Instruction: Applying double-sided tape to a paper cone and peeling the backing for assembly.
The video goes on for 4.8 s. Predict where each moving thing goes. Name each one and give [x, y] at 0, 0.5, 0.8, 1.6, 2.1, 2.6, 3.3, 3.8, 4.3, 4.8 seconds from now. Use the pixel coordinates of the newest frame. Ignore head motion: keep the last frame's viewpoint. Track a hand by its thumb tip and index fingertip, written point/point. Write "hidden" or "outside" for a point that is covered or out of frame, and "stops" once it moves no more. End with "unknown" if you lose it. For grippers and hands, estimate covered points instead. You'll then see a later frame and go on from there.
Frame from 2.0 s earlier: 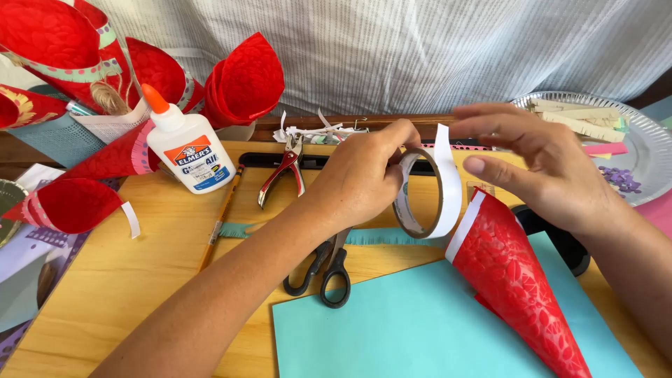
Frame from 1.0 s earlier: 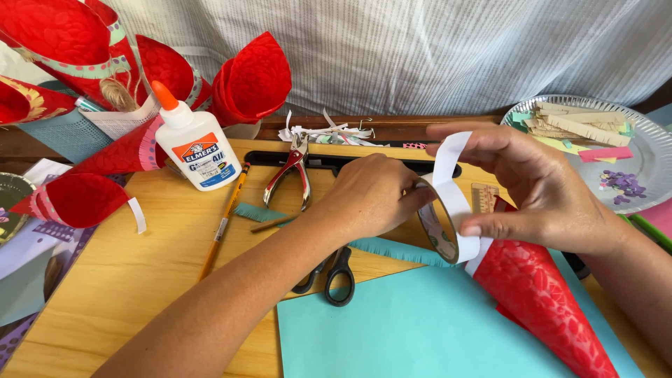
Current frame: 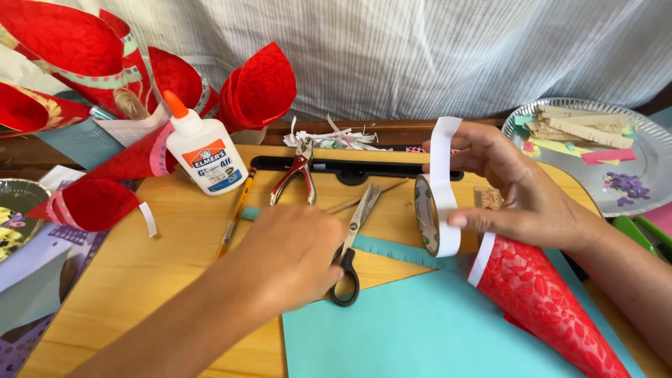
roll of white double-sided tape: [437, 215] [439, 230] [440, 241] [437, 246] [433, 258] [432, 259] stops
black-handled scissors: [348, 244] [348, 239] [348, 240] [330, 238] [373, 260] [374, 261] [376, 264] [375, 265] [373, 265] [366, 260]
left hand: [331, 268]/[316, 259] [336, 277]/[325, 252] [325, 274]/[326, 253] [300, 276]/[337, 221] [321, 302]/[371, 237] [322, 303]/[371, 240] [322, 303]/[374, 245] [306, 298]/[369, 248] [310, 292]/[371, 253] [308, 316]/[368, 236]
right hand: [454, 222]/[447, 130] [493, 163]/[445, 150] [450, 238]/[436, 170] [451, 255]/[432, 171] [451, 278]/[429, 210] [449, 278]/[428, 209] [451, 282]/[427, 214] [449, 286]/[427, 215] [449, 286]/[427, 215] [453, 282]/[427, 201]

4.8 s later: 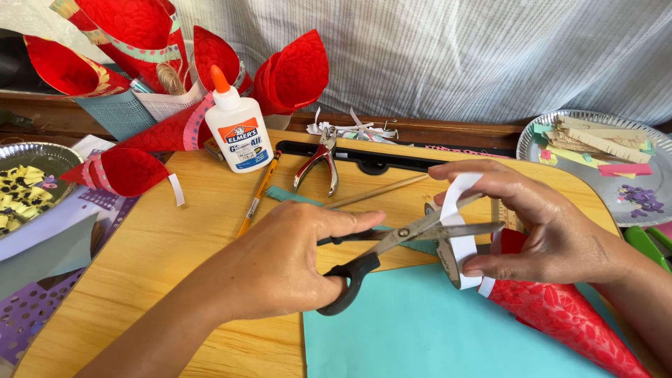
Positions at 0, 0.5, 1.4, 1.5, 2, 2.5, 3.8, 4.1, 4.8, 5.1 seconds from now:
roll of white double-sided tape: [455, 249] [460, 243] [473, 142] [445, 148] [415, 185] stops
black-handled scissors: [388, 242] [356, 198] [362, 57] [363, 57] [350, 116] [390, 166] [407, 172] stops
white tape strip: hidden [478, 116] [481, 60] [443, 72] [400, 108] [445, 111] [434, 127] [434, 127] [435, 126] [440, 127]
left hand: [332, 286]/[391, 220] [338, 235]/[354, 183] [385, 85]/[365, 59] [382, 87]/[362, 61] [366, 159]/[353, 120] [400, 214]/[393, 164] [404, 224]/[404, 163] [397, 226]/[405, 165] [386, 225]/[404, 166] [387, 226]/[405, 168]
right hand: [469, 270]/[452, 190] [475, 256]/[477, 116] [472, 163]/[487, 59] [447, 176]/[447, 68] [414, 142]/[403, 110] [446, 133]/[452, 107] [439, 148]/[477, 77] [439, 146]/[473, 79] [443, 146]/[450, 108] [453, 134]/[452, 130]

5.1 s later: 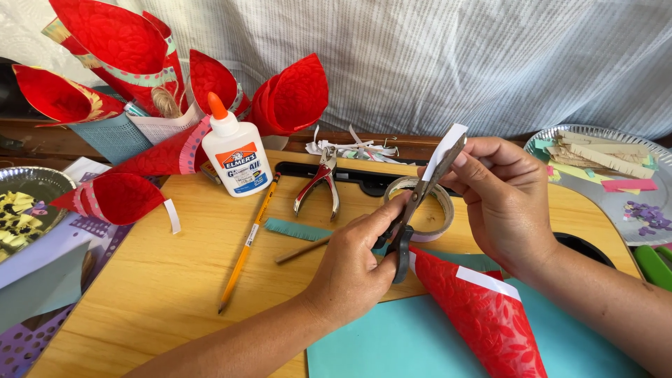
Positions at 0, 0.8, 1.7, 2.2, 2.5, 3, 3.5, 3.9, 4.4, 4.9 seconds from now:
black-handled scissors: [416, 197] [417, 197] [417, 197] [416, 199] [412, 197] [412, 192] [419, 195] [423, 201] [397, 188] [423, 164]
white tape strip: [445, 150] [446, 150] [447, 148] [446, 149] [440, 146] [437, 144] [443, 147] [449, 150] [477, 151] hidden
left hand: [392, 251]/[409, 192] [394, 253]/[412, 193] [400, 250]/[418, 195] [399, 251]/[420, 197] [393, 248]/[415, 199] [393, 248]/[415, 205] [400, 254]/[416, 195] [407, 257]/[419, 193] [412, 240]/[400, 192] [403, 188]/[408, 160]
right hand: [459, 157]/[457, 153] [457, 155]/[457, 152] [457, 155]/[456, 151] [456, 155]/[457, 150] [462, 154]/[451, 146] [473, 127]/[456, 136] [493, 129]/[483, 117] [469, 140]/[473, 137] [519, 129]/[497, 125] [433, 202]/[405, 195]

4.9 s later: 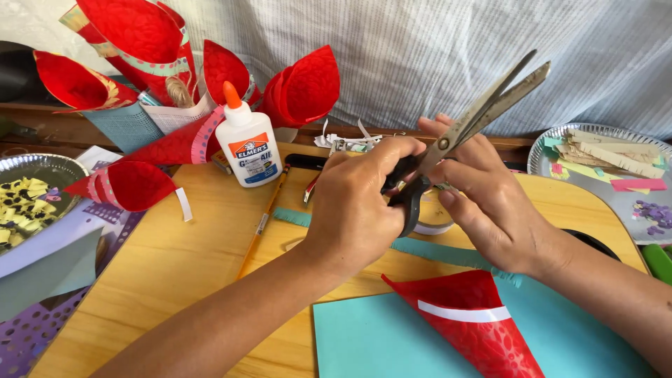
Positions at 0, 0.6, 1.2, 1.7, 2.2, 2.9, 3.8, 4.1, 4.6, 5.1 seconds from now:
black-handled scissors: [435, 154] [415, 148] [370, 135] [381, 145] [405, 177] [415, 179] [416, 183] [417, 185] [401, 164] [402, 196]
white tape strip: hidden hidden [446, 162] [484, 138] [492, 142] [483, 151] [484, 149] [485, 152] [497, 131] [533, 100]
white tape strip: hidden hidden hidden hidden hidden hidden hidden hidden [453, 118] [441, 181]
left hand: [414, 178]/[420, 150] [410, 193]/[413, 153] [414, 168]/[390, 135] [413, 192]/[399, 129] [365, 217]/[414, 171] [375, 222]/[426, 168] [369, 220]/[424, 177] [378, 219]/[420, 178] [385, 201]/[400, 160] [359, 213]/[357, 208]
right hand: [445, 191]/[416, 185] [445, 169]/[450, 109] [429, 194]/[424, 175] [461, 163]/[469, 156] [470, 163]/[466, 157] [459, 174]/[454, 164] [462, 173]/[460, 164] [463, 174]/[452, 161] [472, 149]/[470, 143] [498, 153]/[504, 123]

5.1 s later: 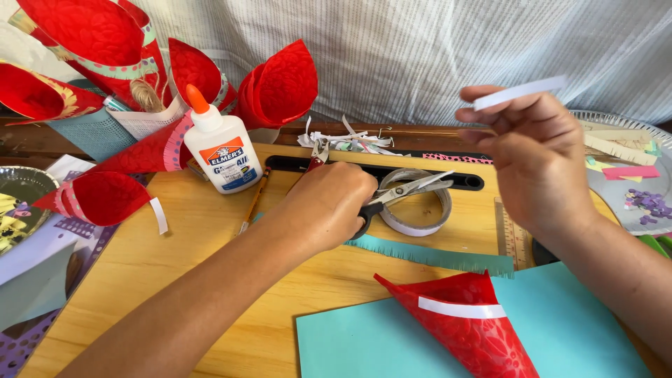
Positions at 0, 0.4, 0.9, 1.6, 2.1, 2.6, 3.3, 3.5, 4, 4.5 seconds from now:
black-handled scissors: [386, 197] [408, 176] stops
red patterned paper cone with white tape: [471, 323] [471, 323] [471, 323] [471, 323] [463, 310] [455, 274] [454, 257] stops
white tape strip: [519, 92] [448, 150] [441, 157] [438, 174] [433, 233] [424, 225] [411, 203] stops
left hand: [343, 216]/[340, 212] [414, 174]/[416, 144] [400, 167]/[398, 165] [396, 178]/[382, 178] [395, 223]/[374, 218] [389, 214]/[379, 215] [378, 196]/[365, 206] stops
right hand: [483, 150]/[488, 118] [439, 199]/[418, 163] [429, 204]/[411, 170] [457, 202]/[452, 200] [430, 296]/[400, 263] [444, 231]/[415, 171] [441, 232]/[420, 160] [440, 232]/[421, 158] [438, 232]/[424, 154] [436, 232]/[424, 153]

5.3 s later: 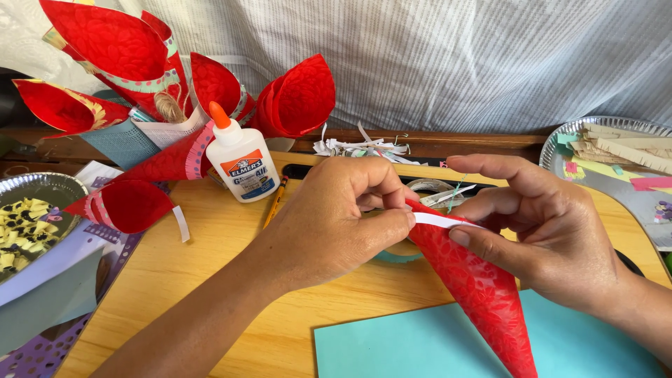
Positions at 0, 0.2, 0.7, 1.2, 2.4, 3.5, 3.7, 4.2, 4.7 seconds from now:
red patterned paper cone with white tape: [478, 283] [478, 285] [482, 288] [483, 293] [449, 293] [468, 309] [460, 310] [470, 314] [474, 315]
white tape strip: [437, 219] [437, 220] [435, 223] [434, 222] [454, 207] [458, 228] [457, 231] [453, 246] [451, 238]
left hand: [404, 217]/[391, 231] [402, 218]/[390, 232] [403, 221]/[390, 235] [403, 210]/[397, 220] [431, 210]/[430, 216] [444, 226]/[434, 220] [428, 220]/[425, 223] [431, 224]/[421, 238] [426, 227]/[420, 242]
right hand: [460, 232]/[452, 162] [460, 231]/[450, 161] [460, 231]/[455, 156] [462, 236]/[456, 151] [476, 233]/[459, 149] [472, 243]/[482, 235] [475, 242]/[477, 237] [466, 243]/[463, 247] [460, 250]/[467, 211]

